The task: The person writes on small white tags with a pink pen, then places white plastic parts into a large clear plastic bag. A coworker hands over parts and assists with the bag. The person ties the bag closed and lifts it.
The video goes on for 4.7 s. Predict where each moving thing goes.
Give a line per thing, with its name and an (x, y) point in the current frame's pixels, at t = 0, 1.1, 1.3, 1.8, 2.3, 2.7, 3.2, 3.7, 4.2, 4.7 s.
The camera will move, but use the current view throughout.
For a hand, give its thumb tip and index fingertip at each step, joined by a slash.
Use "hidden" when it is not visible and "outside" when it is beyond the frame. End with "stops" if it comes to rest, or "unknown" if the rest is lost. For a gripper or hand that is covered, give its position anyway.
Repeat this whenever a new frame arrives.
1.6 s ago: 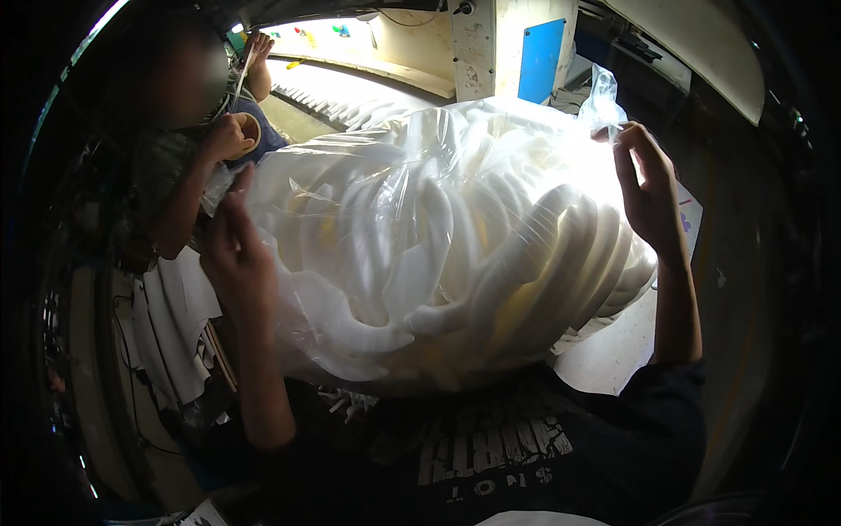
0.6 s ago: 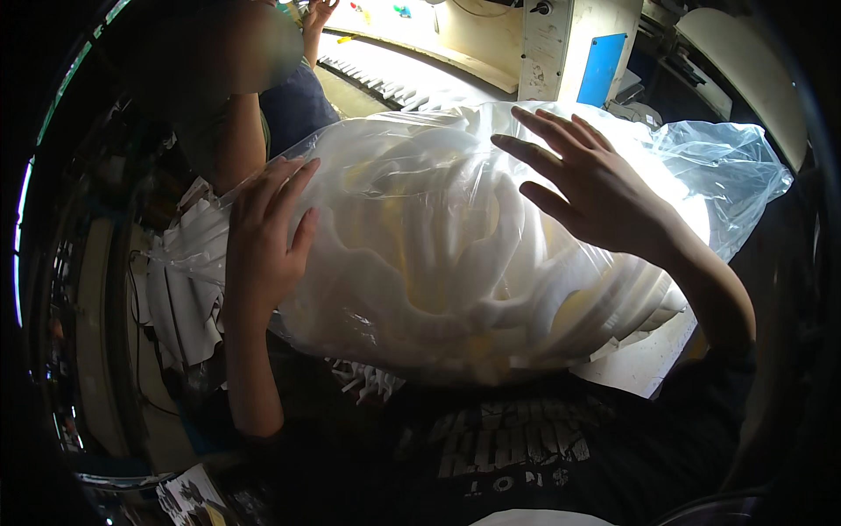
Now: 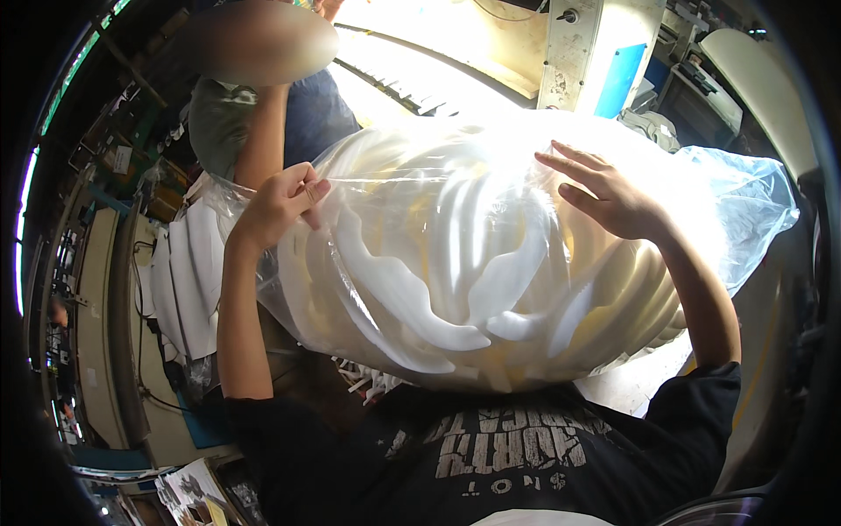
large clear plastic bag of white parts: (493, 250) (481, 248) (474, 246) (481, 250) (511, 237) (570, 233) (545, 240) (525, 253) (486, 275) (489, 276)
left hand: (329, 184)/(311, 196) (329, 182)/(307, 190) (329, 183)/(311, 190) (339, 182)/(326, 186) (315, 164)/(312, 144) (367, 157)/(372, 120) (285, 193)/(284, 204) (260, 268)/(265, 282) (253, 327)/(251, 331) (497, 210)/(487, 186)

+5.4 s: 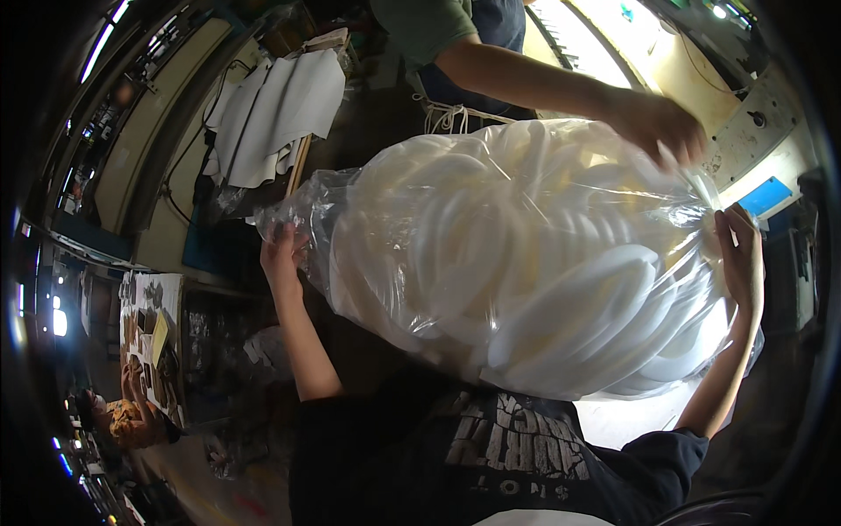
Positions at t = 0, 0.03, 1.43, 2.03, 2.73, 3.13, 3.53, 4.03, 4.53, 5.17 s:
large clear plastic bag of white parts: (526, 256) (526, 255) (602, 260) (600, 256) (586, 247) (584, 248) stops
left hand: (281, 219)/(270, 219) (281, 219)/(274, 215) (400, 241)/(408, 210) (404, 238)/(413, 210) stops
right hand: (719, 216)/(724, 225) (719, 215)/(724, 225) (761, 235)/(764, 226) (771, 212)/(765, 196) (633, 269)/(666, 228) (564, 261)/(616, 209) (557, 271)/(585, 232) (519, 275)/(560, 238) (523, 286)/(546, 245) (521, 298)/(560, 223)

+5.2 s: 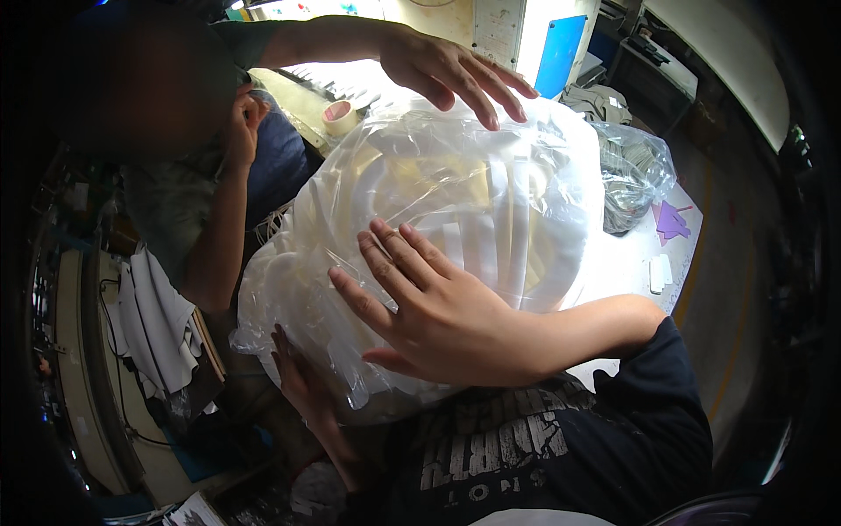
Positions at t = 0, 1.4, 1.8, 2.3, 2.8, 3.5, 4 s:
right hand: (372, 356)/(346, 279) (580, 49)/(569, 50) (586, 52)/(574, 58) (582, 50)/(574, 54) (584, 54)/(573, 51) (616, 37)/(601, 16) (595, 86)/(630, 39)

